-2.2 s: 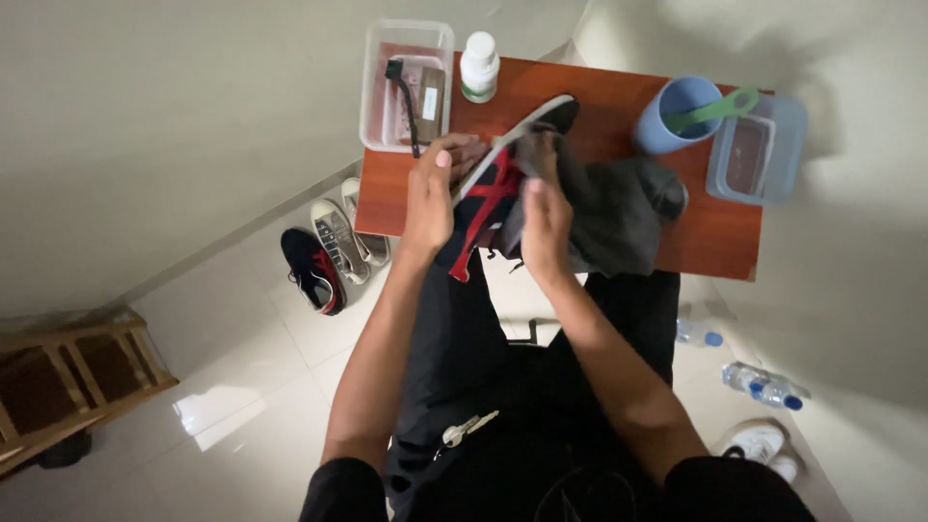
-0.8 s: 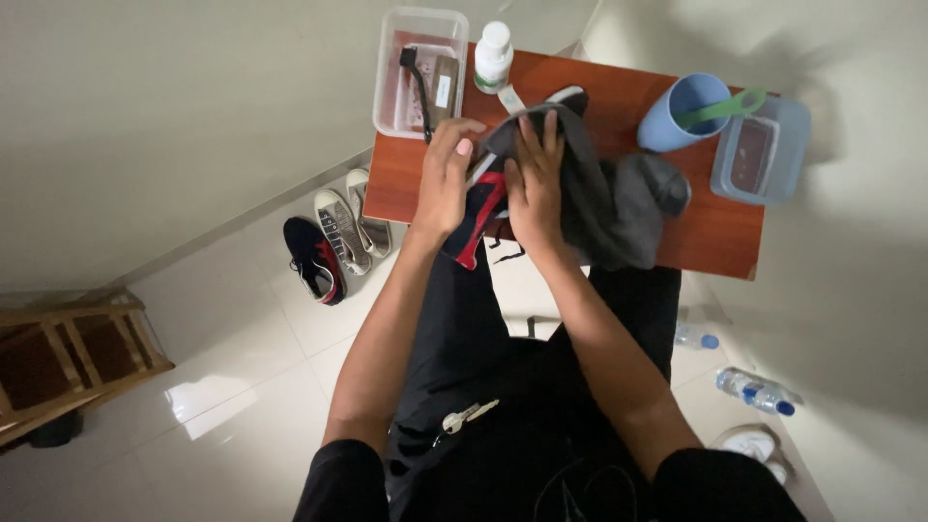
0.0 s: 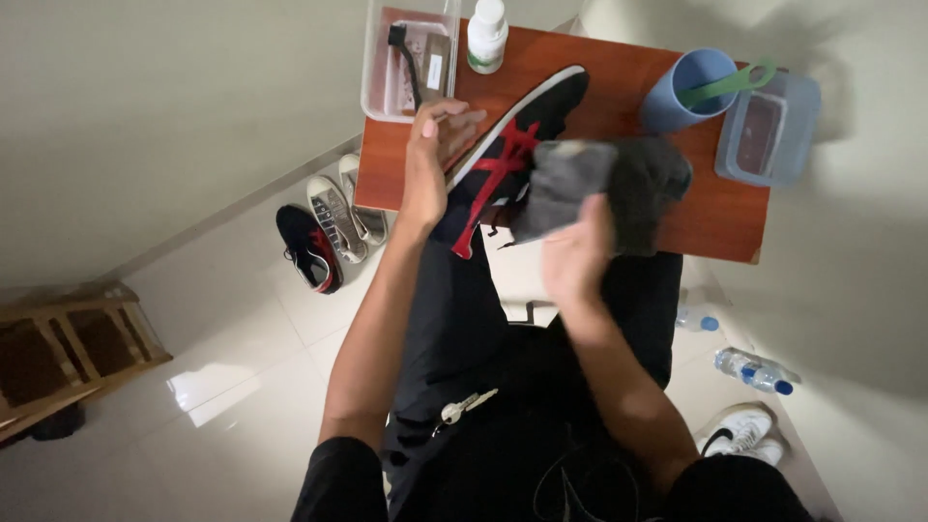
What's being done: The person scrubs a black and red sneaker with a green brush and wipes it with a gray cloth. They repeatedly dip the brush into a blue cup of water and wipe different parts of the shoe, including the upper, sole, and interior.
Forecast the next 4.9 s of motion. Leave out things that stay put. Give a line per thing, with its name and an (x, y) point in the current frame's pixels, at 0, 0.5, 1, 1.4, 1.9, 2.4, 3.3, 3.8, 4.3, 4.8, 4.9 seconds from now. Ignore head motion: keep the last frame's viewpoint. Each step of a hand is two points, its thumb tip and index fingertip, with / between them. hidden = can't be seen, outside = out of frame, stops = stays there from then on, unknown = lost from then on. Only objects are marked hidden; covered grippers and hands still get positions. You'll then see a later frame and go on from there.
black and red sneaker: (503, 157) (506, 149) (506, 149) (506, 149) (506, 149) (506, 149) (506, 149) (510, 139) stops
gray cloth: (602, 191) (638, 183) (658, 190) stops
green scrub brush: (728, 84) (728, 84) (728, 84) (699, 99) (699, 133) (715, 125) (710, 120) (477, 186) (469, 207) (494, 175) (505, 155)
blue plastic cup: (690, 91) (690, 91) (690, 91) (691, 94) (693, 117) (700, 117) (674, 89) stops
left hand: (428, 121)/(460, 111) (619, 226)/(642, 206) (661, 203)/(664, 159) (671, 124)/(677, 113) (681, 145)/(671, 155) (684, 143)/(684, 154) (601, 174)/(590, 137) (474, 219)/(423, 181) stops
right hand: (595, 211)/(589, 199) (684, 197)/(702, 166) (725, 161)/(739, 126) (753, 119)/(733, 86) (706, 177)/(716, 165) (741, 153)/(737, 153) (699, 185)/(704, 165) (478, 168)/(513, 173) (475, 179)/(502, 182) (505, 145)/(531, 161) (524, 122)/(548, 143)

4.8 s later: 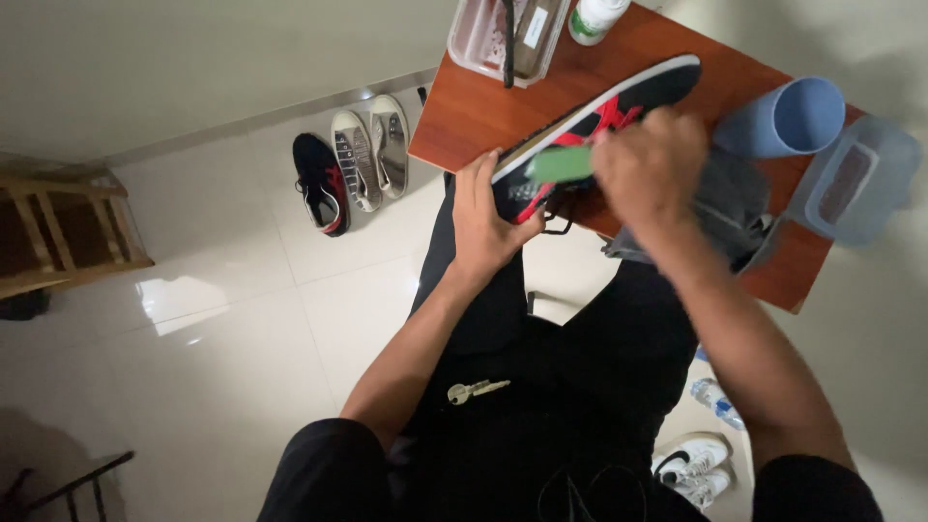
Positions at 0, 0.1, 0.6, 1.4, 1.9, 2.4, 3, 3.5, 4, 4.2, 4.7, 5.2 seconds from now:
black and red sneaker: (592, 130) (594, 125) (600, 126) (596, 128) (599, 113) (600, 115) (601, 119) (601, 128) (602, 126) (603, 122) stops
green scrub brush: (568, 164) (587, 146) (530, 180) (565, 187) (595, 164) (608, 152) (592, 144) (562, 172) (564, 166) (542, 172) (558, 161) (597, 139)
left hand: (539, 203)/(496, 148) (541, 201)/(496, 149) (542, 204)/(503, 153) (543, 199)/(512, 142) (547, 197)/(508, 140) (546, 201)/(512, 136) (546, 194)/(510, 141) stops
right hand: (595, 136)/(615, 160) (624, 116)/(641, 145) (551, 152)/(574, 171) (595, 167)/(601, 197) (627, 152)/(629, 182) (641, 136)/(643, 174) (618, 122)/(632, 150) (595, 148)/(604, 168) (596, 143)/(605, 165) (581, 151)/(590, 176) (583, 145)/(600, 162) (630, 113)/(643, 148)

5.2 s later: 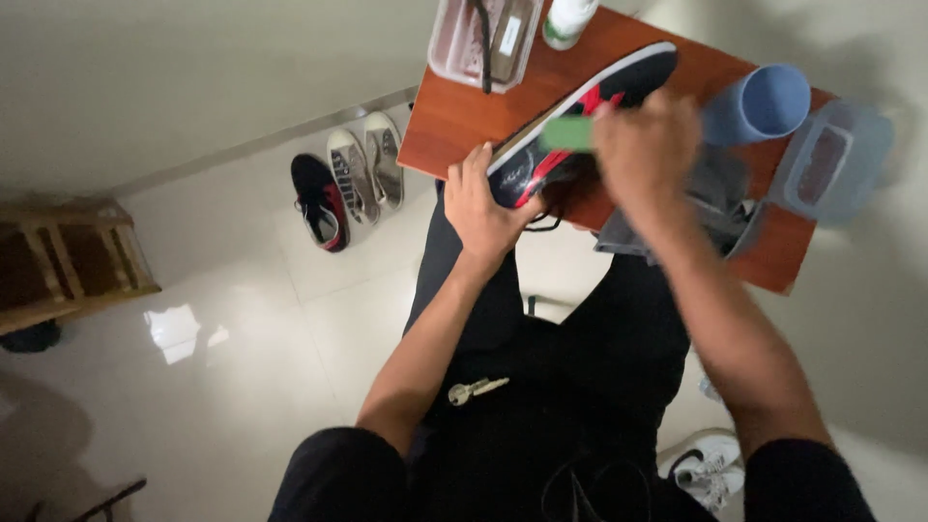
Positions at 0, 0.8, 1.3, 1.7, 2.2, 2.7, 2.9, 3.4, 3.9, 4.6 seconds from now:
black and red sneaker: (577, 113) (583, 125) (581, 124) (582, 119) (578, 121) (578, 119) (582, 116) (591, 127) stops
green scrub brush: (574, 135) (548, 177) (519, 180) (532, 167) (585, 148) (525, 192) (597, 150) (678, 168) (838, 163) hidden
blue plastic cup: (758, 104) (758, 104) (758, 104) (758, 104) (758, 104) (758, 104) (758, 104) (758, 104) (762, 106) (746, 140)
left hand: (535, 187)/(490, 145) (527, 203)/(486, 150) (530, 205)/(482, 151) (535, 196)/(488, 166) (533, 190)/(485, 162) (536, 186)/(486, 174) (538, 192)/(488, 163) (609, 213)/(589, 200) (703, 143)/(747, 119) (706, 182)/(711, 187)
right hand: (603, 108)/(618, 140) (577, 158)/(586, 182) (538, 159)/(553, 181) (554, 144)/(567, 164) (604, 119)/(632, 150) (538, 168)/(556, 189) (625, 126)/(637, 157) (707, 173)/(702, 175) (840, 221)/(832, 189) (725, 200)/(739, 173)

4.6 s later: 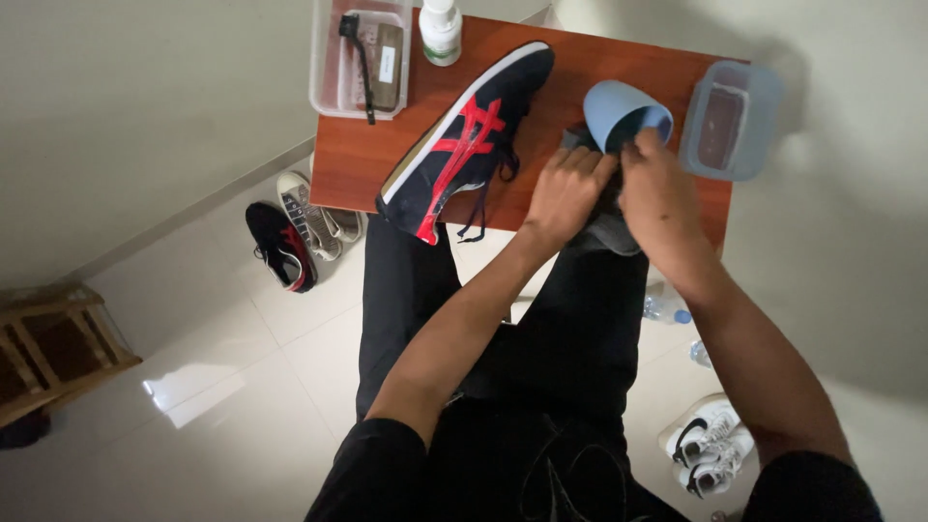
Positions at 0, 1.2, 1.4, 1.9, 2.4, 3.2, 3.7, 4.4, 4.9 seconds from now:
black and red sneaker: (464, 141) (464, 141) (464, 141) (465, 130) (467, 141) (469, 194) (433, 179) (451, 172) (488, 160)
green scrub brush: hidden (662, 92) (617, 121) (520, 153) (530, 199) (601, 118) (508, 98) (508, 174) (496, 183)
blue plastic cup: (626, 117) (618, 78) stops
left hand: (602, 164)/(609, 167) (587, 169)/(580, 146) (485, 231)/(490, 223) (439, 211)/(394, 161) (501, 213)/(447, 196) (448, 203)/(423, 201) (407, 215)/(409, 217) (446, 227)/(428, 214) (449, 194)/(429, 168)
right hand: (621, 178)/(628, 150) (673, 131)/(675, 122) (628, 172)/(641, 168) (549, 203)/(555, 182) (503, 257)/(516, 225) (584, 172)/(580, 170) (520, 115)/(526, 103) (534, 219)/(520, 185) (502, 237)/(501, 197)

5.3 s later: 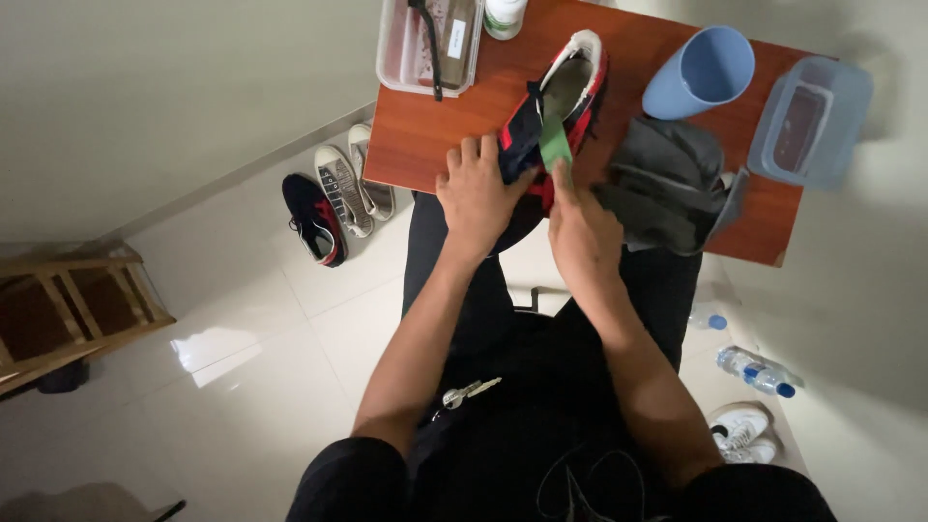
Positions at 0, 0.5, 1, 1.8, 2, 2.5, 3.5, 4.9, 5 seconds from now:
black and red sneaker: (545, 133) (544, 130) (529, 124) (534, 120) (532, 122) stops
green scrub brush: (555, 148) (557, 154) (555, 140) (543, 117) (547, 153) (551, 152) (548, 127) (560, 105) (557, 84)
left hand: (533, 177)/(494, 147) (529, 174)/(508, 116) (533, 185)/(510, 136) stops
right hand: (557, 205)/(560, 161) (562, 208)/(560, 165) (569, 197)/(567, 153) (548, 170)/(549, 127) (557, 210)/(556, 166) (557, 208)/(557, 163) (553, 172)/(555, 133) (566, 160)/(565, 114) (563, 139)/(558, 93)

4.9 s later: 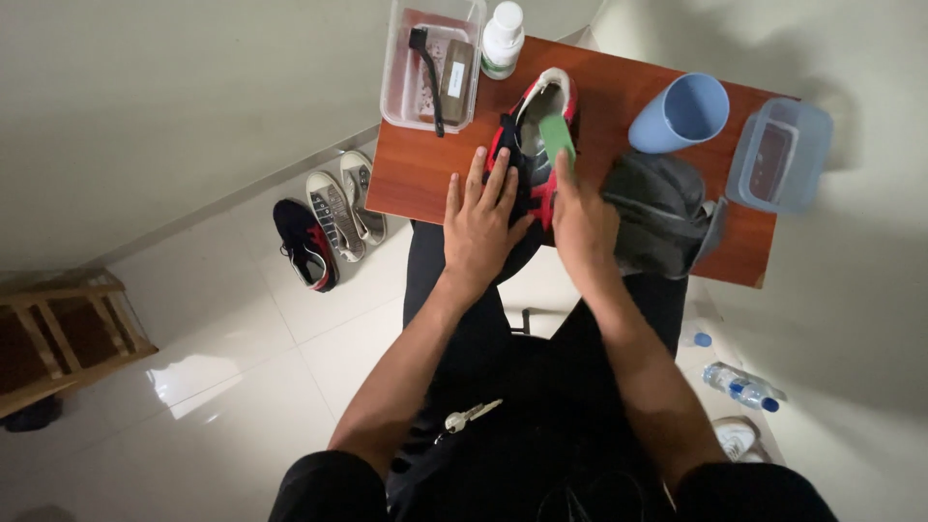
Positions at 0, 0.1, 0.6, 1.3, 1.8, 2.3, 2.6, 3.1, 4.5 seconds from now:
black and red sneaker: (531, 162) (529, 163) (528, 161) (529, 162) (528, 159) (529, 157) (528, 160) (527, 160) (548, 143)
green scrub brush: (557, 142) (553, 123) (561, 121) (549, 159) (544, 154) (534, 158) (546, 216) (551, 207) (678, 154)
left hand: (529, 221)/(515, 170) (530, 221)/(515, 171) (530, 221)/(516, 171) (528, 222)/(515, 171) (528, 222)/(514, 170) (530, 223)/(512, 170) (528, 226)/(511, 169) (530, 224)/(511, 169) (567, 215)/(557, 172)
right hand: (562, 192)/(561, 150) (560, 173)/(555, 131) (573, 168)/(560, 130) (558, 207)/(553, 165) (549, 203)/(549, 161) (538, 198)/(536, 163) (554, 258)/(550, 220) (561, 249)/(556, 213) (690, 203)/(690, 166)

